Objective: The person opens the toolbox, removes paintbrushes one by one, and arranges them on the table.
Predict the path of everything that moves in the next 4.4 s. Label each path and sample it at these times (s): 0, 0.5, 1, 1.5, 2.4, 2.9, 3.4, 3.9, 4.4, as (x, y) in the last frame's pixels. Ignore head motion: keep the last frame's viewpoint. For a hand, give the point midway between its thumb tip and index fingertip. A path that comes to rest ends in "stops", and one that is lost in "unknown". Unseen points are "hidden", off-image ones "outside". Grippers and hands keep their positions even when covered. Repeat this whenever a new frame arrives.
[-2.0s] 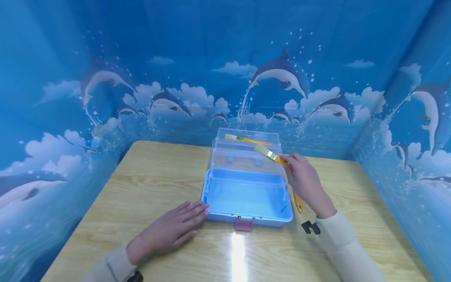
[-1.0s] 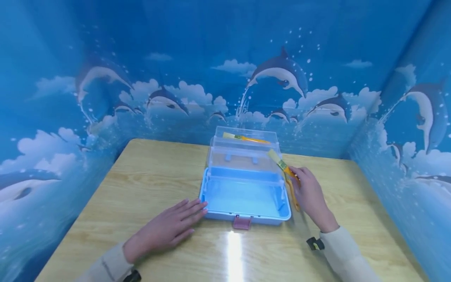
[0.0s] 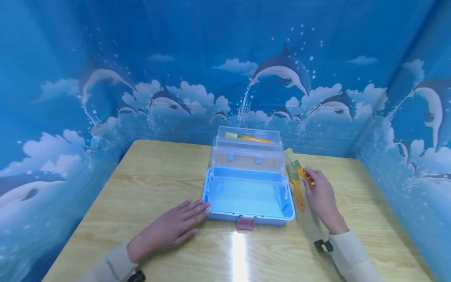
orange-handled paintbrush: (302, 172) (309, 174) (319, 178) (325, 181) (333, 188) (331, 189) stops
right hand: (303, 174) (312, 178) (322, 182) (328, 185) (335, 191) (335, 193) (331, 190) stops

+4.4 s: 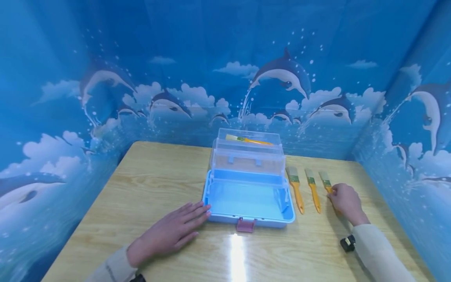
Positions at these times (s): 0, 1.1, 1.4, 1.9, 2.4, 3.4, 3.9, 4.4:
right hand: (330, 193) (330, 199) (328, 198) (324, 196) (304, 192) (268, 156) (262, 142) (255, 138)

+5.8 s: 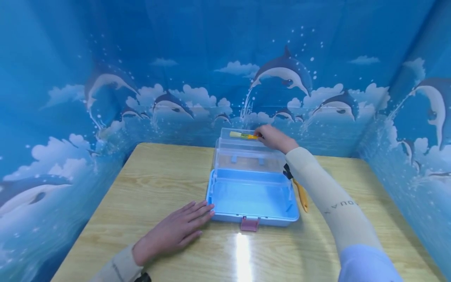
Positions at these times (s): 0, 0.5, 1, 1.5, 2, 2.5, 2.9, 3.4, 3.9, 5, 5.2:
orange-handled paintbrush: (252, 137) (252, 135) (254, 135) (257, 137) (259, 137) (260, 140) (263, 140) (267, 144) (273, 150) (288, 161) (292, 164)
right hand: (254, 138) (255, 136) (256, 137) (260, 140) (263, 140) (264, 143) (267, 145) (271, 148) (277, 154) (292, 166) (296, 168)

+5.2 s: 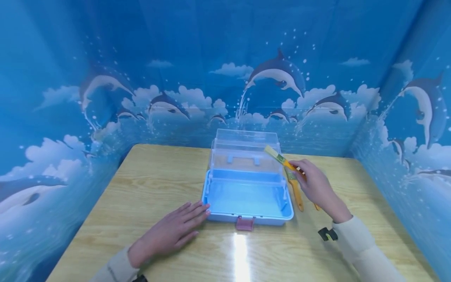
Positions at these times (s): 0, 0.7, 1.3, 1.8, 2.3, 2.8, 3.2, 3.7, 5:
orange-handled paintbrush: (286, 164) (296, 171) (305, 176) (310, 181) (318, 183) (327, 185) (336, 185) (341, 185) (343, 188)
right hand: (290, 168) (299, 174) (306, 181) (312, 185) (320, 188) (330, 189) (337, 190) (342, 190) (344, 192)

